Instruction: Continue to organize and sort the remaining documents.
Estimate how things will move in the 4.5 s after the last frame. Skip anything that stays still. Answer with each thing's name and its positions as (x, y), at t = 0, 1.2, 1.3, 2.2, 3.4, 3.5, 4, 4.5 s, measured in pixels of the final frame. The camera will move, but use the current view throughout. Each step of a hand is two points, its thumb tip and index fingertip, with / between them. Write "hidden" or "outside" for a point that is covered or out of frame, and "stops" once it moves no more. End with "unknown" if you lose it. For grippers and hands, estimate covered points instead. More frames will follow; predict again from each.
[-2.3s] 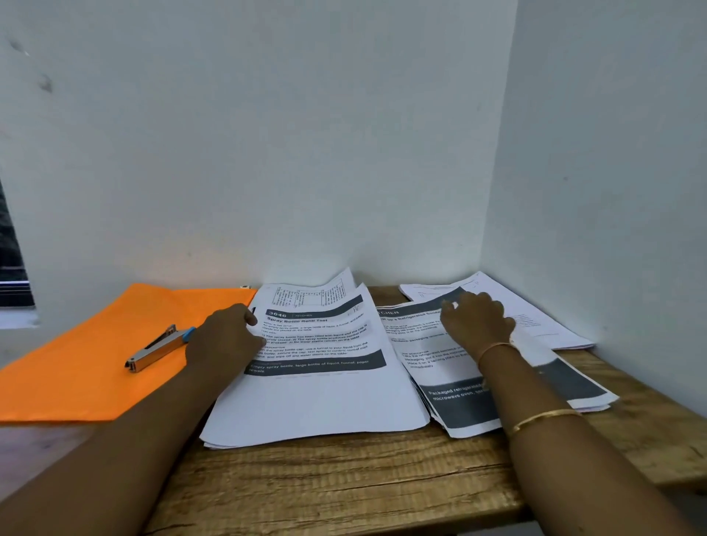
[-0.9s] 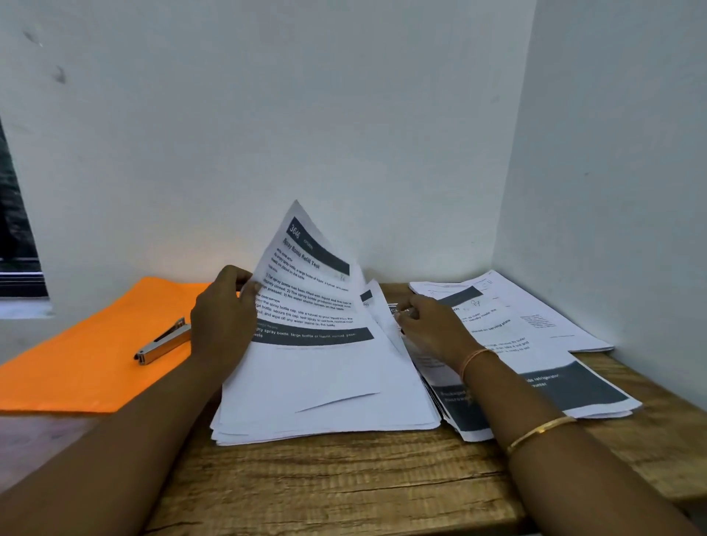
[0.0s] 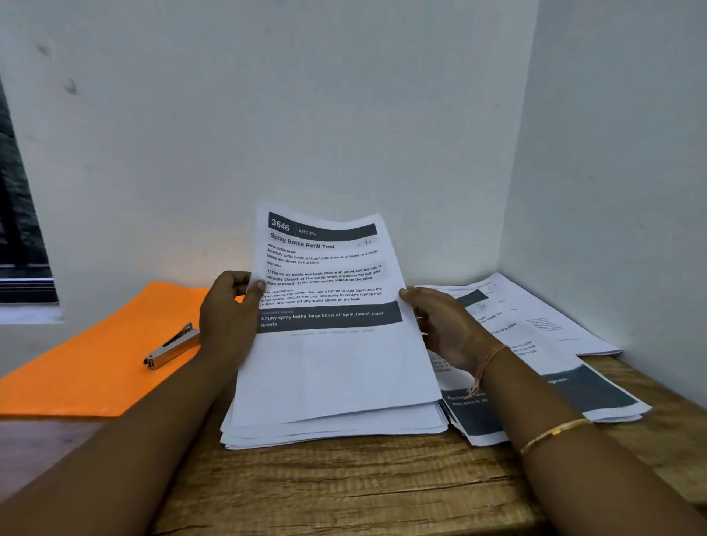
printed sheet 'Spray Bottle Refill Test': (330, 312) (478, 340) (482, 346) (488, 358) (504, 354) stops
printed sheet 'Place Eggs into Egg Rack': (353, 422) (353, 422) (353, 422) (353, 422) (319, 338) (313, 327) (317, 309) (326, 304)
left hand: (260, 277)/(255, 275) (272, 312)/(270, 322) (275, 317)/(272, 323) (283, 335)/(269, 329) (263, 299)/(255, 306) (256, 286)/(249, 290) (252, 276)/(244, 278) (257, 274)/(251, 276)
right hand: (397, 295)/(391, 299) (533, 317)/(532, 309) (536, 318)/(534, 309) (466, 323)/(476, 303) (385, 340)/(385, 325) (380, 334)/(384, 324) (386, 320)/(384, 328) (387, 308)/(393, 293)

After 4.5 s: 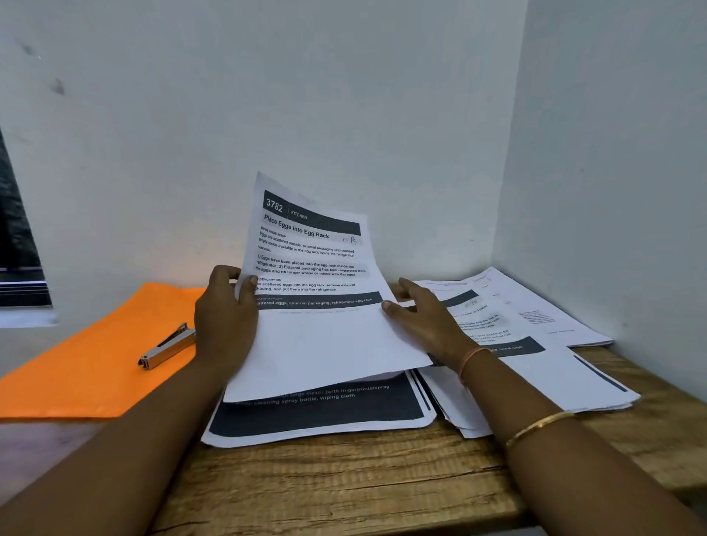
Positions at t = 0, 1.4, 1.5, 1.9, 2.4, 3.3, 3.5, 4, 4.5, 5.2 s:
printed sheet 'Place Eggs into Egg Rack': (319, 301) (475, 332) (476, 333) (481, 339) (478, 343) (480, 345) (481, 347) (516, 349) stops
printed sheet 'Dressing Table Mirror Cleaning': (326, 408) (326, 408) (326, 408) (326, 408) (326, 408) (318, 354) (317, 352) (323, 312) (327, 316) (450, 315)
left hand: (250, 272)/(244, 275) (275, 336)/(262, 322) (275, 335)/(261, 322) (271, 338)/(257, 319) (266, 339)/(254, 320) (261, 323)/(251, 325) (257, 310)/(248, 323) (245, 280)/(240, 284) (252, 282)/(246, 287) (255, 302)/(257, 308)
right hand: (381, 304)/(387, 289) (518, 320)/(522, 321) unknown

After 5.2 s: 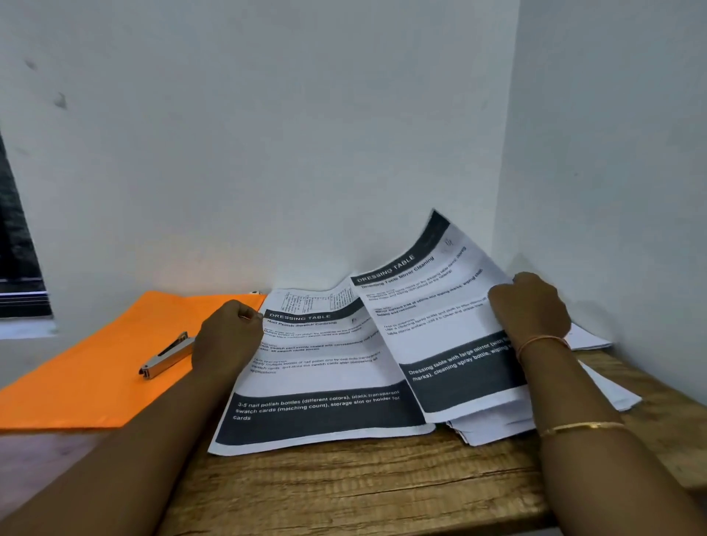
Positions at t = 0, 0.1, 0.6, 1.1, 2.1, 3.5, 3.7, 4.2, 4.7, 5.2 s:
printed sheet 'Dressing Table Mirror Cleaning': (447, 320) (462, 331) (479, 344) (477, 351) (485, 411) (485, 411) (485, 411) hidden hidden hidden
printed sheet 'Nail Polish Swatch': (320, 362) (320, 362) (320, 362) (320, 362) (315, 355) (444, 311) (465, 326) (480, 351) (475, 354) (510, 353)
printed sheet 'Preparing Makeup for Going Out': hidden hidden hidden hidden hidden (324, 360) (324, 360) (327, 358) (328, 351) (330, 337)
left hand: (255, 310)/(257, 316) (255, 314)/(259, 319) (270, 327)/(267, 323) (271, 340)/(266, 329) (261, 322)/(250, 318) (290, 340)/(281, 322) (281, 343)/(274, 323) (279, 344)/(263, 324) (267, 327)/(269, 315) (254, 312)/(268, 309)
right hand: (509, 293)/(504, 294) (517, 297)/(512, 298) (527, 315)/(529, 322) (514, 325)/(518, 326) (387, 332)/(393, 342) (510, 303)/(506, 297) (519, 315)/(522, 315) (528, 327)/(530, 320) (506, 326)/(526, 312) (416, 292)/(423, 287)

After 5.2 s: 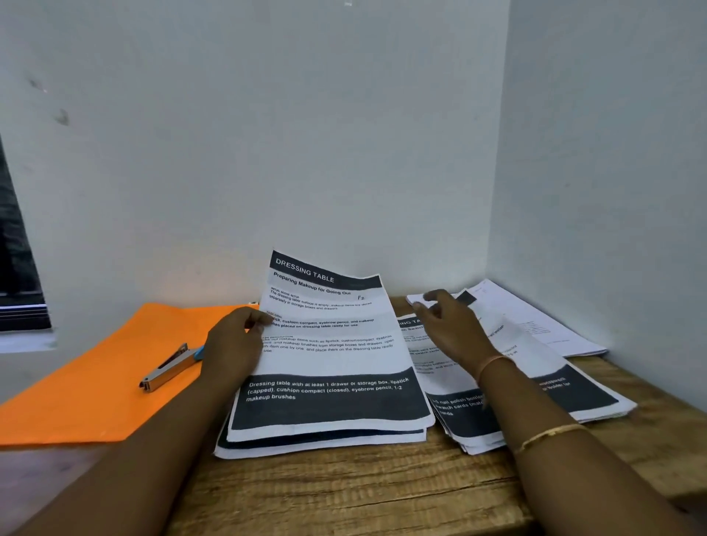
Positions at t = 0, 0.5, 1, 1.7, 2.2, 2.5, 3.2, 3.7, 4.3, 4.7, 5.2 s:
printed sheet 'Preparing Makeup for Going Out': (330, 346) (329, 333) (420, 321) (473, 351) (473, 358) (502, 373) stops
printed sheet 'Spray Cleaning of Small Grooming Tools': (326, 440) (326, 440) (326, 440) (326, 440) (323, 346) (330, 333) (439, 326) (474, 354) (413, 240) (362, 283) (360, 262)
stack of printed sheets with dark bands: (495, 378) (495, 378) (495, 378) (495, 378) (495, 378) (495, 378) (495, 378) (497, 368) (428, 250) (366, 284) (365, 263)
left hand: (255, 323)/(268, 319) (254, 322)/(261, 316) (262, 337)/(262, 331) (271, 357)/(263, 343) (249, 326)/(262, 323) (252, 325)/(263, 317) (352, 309)/(360, 299) (443, 358)/(393, 324) (353, 287)/(352, 255) (319, 278)/(315, 265) (317, 263)/(316, 256)
right hand: (415, 301)/(422, 295) (388, 338)/(369, 316) (474, 307)/(470, 309) (518, 328)/(526, 323) (494, 319)/(501, 308) (484, 318)/(485, 310) (516, 290)/(501, 315) (515, 339)/(523, 335) (497, 272)/(484, 254) (413, 277)/(412, 263) (412, 267)/(405, 255)

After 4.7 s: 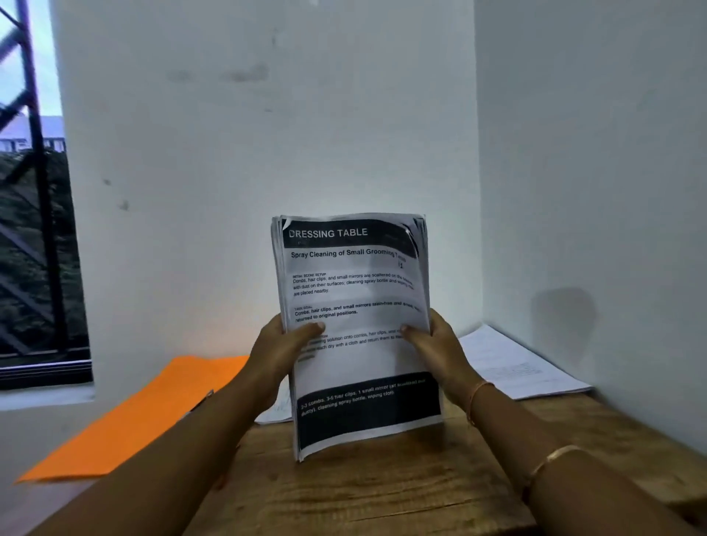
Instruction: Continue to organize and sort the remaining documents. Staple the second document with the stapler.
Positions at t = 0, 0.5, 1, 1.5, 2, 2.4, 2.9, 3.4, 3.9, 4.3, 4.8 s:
printed sheet 'Preparing Makeup for Going Out': (486, 408) (486, 408) (486, 408) (486, 408) (486, 408) (486, 408) (486, 408) (486, 408) (380, 415) (376, 408) (374, 409)
printed sheet 'Spray Cleaning of Small Grooming Tools': (357, 329) (355, 312) (347, 386) (343, 427) (338, 432) (335, 428) (342, 429) (336, 439) stops
stack of printed sheets with dark bands: (357, 329) (353, 312) (344, 389) (338, 427) stops
left hand: (322, 326)/(319, 315) (320, 313)/(319, 308) (307, 393)/(304, 392) (304, 433)/(296, 360) (354, 391)/(363, 391) (364, 369)/(357, 396) (358, 386)/(345, 395) (326, 378)/(321, 386) (317, 391)/(343, 381) (317, 391)/(348, 382) (342, 382)/(340, 382)
right hand: (403, 323)/(401, 311) (401, 314)/(394, 304) (390, 395)/(381, 389) (376, 393)/(391, 399) (383, 360)/(382, 366) (379, 357)/(363, 358) (364, 370)/(349, 353) (395, 383)/(393, 382) (388, 371)/(378, 374) (376, 373)/(367, 375) (350, 376)/(344, 370)

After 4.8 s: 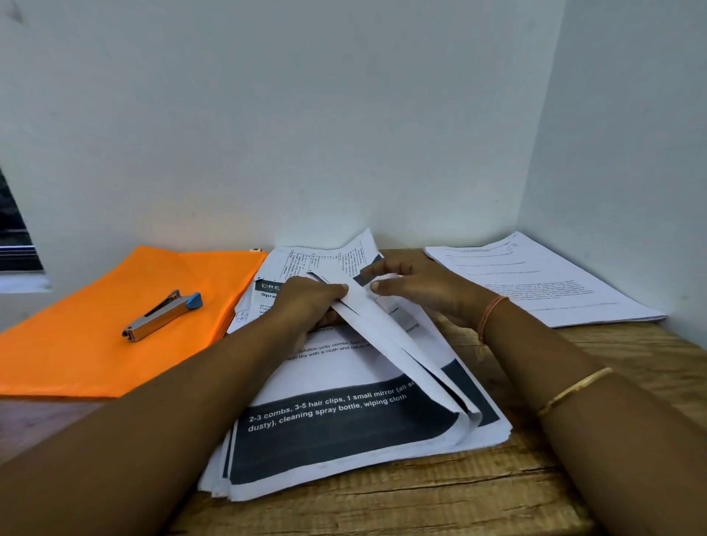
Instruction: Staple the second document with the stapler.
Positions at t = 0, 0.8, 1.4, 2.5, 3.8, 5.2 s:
left hand: (348, 292)/(344, 292) (343, 294)/(315, 261) (350, 292)/(328, 300) (350, 296)/(316, 264) (364, 297)/(320, 257) (362, 297)/(358, 277)
right hand: (360, 287)/(352, 279) (410, 290)/(419, 292) (377, 253)/(360, 282) (408, 242)/(390, 264) (403, 265)/(399, 261) (419, 257)/(402, 270)

